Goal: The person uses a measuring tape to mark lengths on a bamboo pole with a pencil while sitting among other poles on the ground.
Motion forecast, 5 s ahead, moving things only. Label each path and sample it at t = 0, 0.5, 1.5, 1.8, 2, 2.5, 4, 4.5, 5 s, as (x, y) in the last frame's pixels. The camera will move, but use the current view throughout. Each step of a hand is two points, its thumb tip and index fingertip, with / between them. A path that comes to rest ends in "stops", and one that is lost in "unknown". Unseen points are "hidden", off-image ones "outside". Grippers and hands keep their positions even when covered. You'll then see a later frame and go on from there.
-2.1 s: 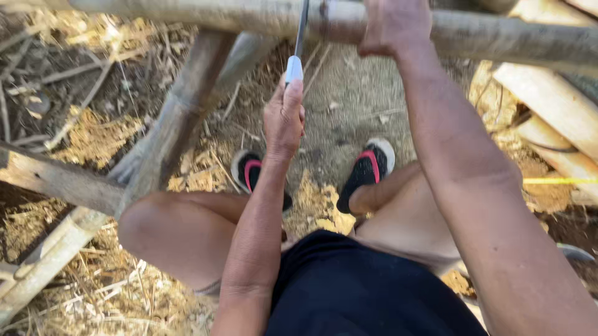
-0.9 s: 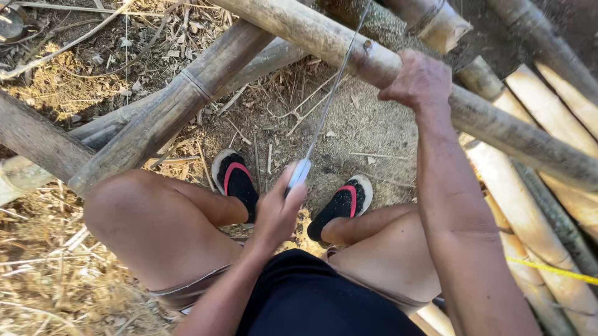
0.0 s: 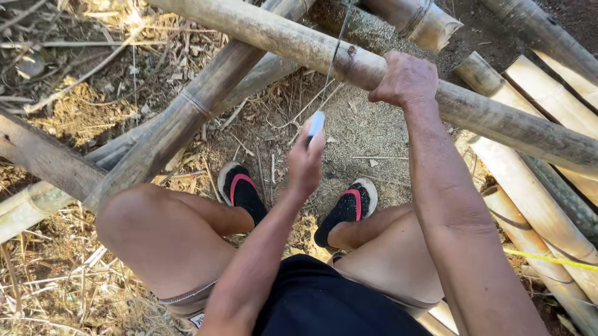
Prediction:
hand saw with white handle: (330, 75) (309, 134) (329, 73) (328, 69) (309, 124) (339, 54) (337, 50) (307, 124) (328, 70)
left hand: (315, 146)/(305, 129) (284, 226)/(279, 203) (310, 140)/(305, 124) (311, 122)/(312, 112) (277, 220)/(276, 196) (324, 99)/(321, 87) (323, 93)/(320, 87) (276, 214)/(276, 197) (308, 132)/(303, 127)

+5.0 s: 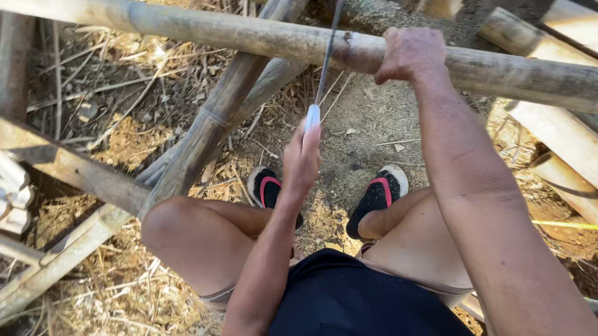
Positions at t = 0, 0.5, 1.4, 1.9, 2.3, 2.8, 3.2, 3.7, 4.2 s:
hand saw with white handle: (324, 69) (327, 62) (322, 109) (334, 40) (334, 50) (314, 118) (332, 67) (309, 138) (325, 70)
left hand: (312, 132)/(311, 128) (319, 116)/(323, 119) (307, 203)/(300, 182) (328, 87)/(328, 82) (322, 108)/(321, 96) (298, 211)/(294, 189) (325, 125)/(321, 115) (290, 233)/(286, 214) (313, 136)/(313, 128)

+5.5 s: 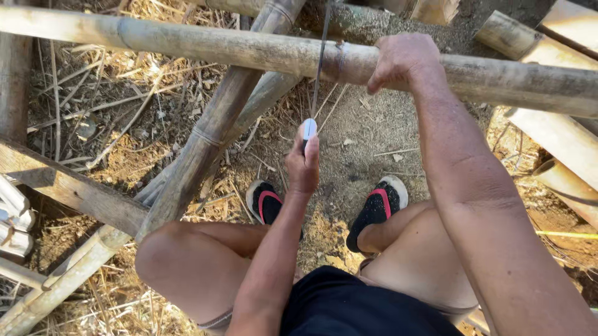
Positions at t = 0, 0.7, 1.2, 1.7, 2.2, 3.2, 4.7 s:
hand saw with white handle: (318, 78) (317, 87) (310, 134) (312, 103) (322, 62) (318, 100) (325, 73)
left hand: (314, 141)/(304, 128) (308, 139)/(307, 127) (293, 228)/(289, 209) (299, 178)/(297, 165) (317, 120)/(314, 113) (305, 176)/(299, 163) (321, 128)/(316, 117)
right hand: (371, 99)/(385, 66) (374, 98)/(381, 65) (373, 98)/(380, 64) (370, 99)/(377, 64) (371, 97)/(384, 61) (375, 99)/(377, 70) (370, 98)/(376, 57)

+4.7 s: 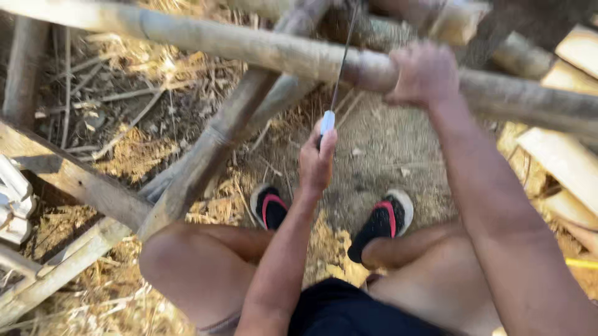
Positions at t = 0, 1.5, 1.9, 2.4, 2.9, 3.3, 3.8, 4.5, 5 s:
hand saw with white handle: (340, 73) (332, 59) (326, 118) (338, 62) (331, 102) (335, 88) (346, 58) (341, 72) (351, 56)
long bamboo pole: (376, 71) (361, 55) (374, 63) (373, 55) (377, 61) (379, 58) (376, 67) (379, 61) (380, 68)
left hand: (332, 129)/(326, 117) (324, 125)/(315, 114) (302, 212)/(296, 194) (328, 134)/(318, 118) (314, 187)/(303, 166) (317, 166)/(307, 150) (337, 114)/(328, 102) (328, 140)/(317, 130) (336, 112)/(336, 102)
right hand: (383, 102)/(393, 61) (384, 86)/(398, 59) (394, 95)/(400, 65) (389, 98)/(399, 65) (394, 96)/(403, 64) (393, 98)/(401, 63) (395, 99)/(402, 65) (395, 99)/(404, 65) (399, 96)/(410, 64)

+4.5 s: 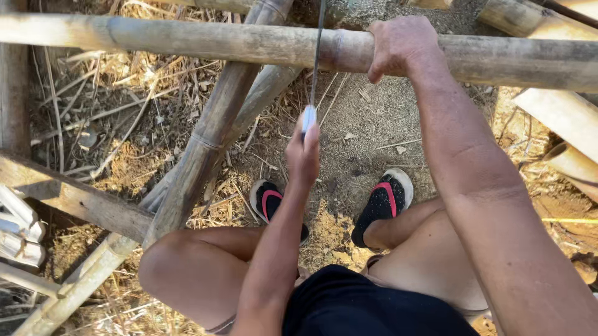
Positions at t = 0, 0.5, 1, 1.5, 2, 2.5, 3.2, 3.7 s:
hand saw with white handle: (315, 67) (321, 50) (307, 136) (315, 74) (316, 65) (301, 139) (300, 148) (311, 62)
left hand: (310, 138)/(301, 129) (313, 109)/(314, 98) (295, 229)/(290, 210) (306, 142)/(308, 134) (313, 126)/(305, 118) (288, 232)/(282, 213) (287, 245)/(282, 225) (305, 122)/(302, 114)

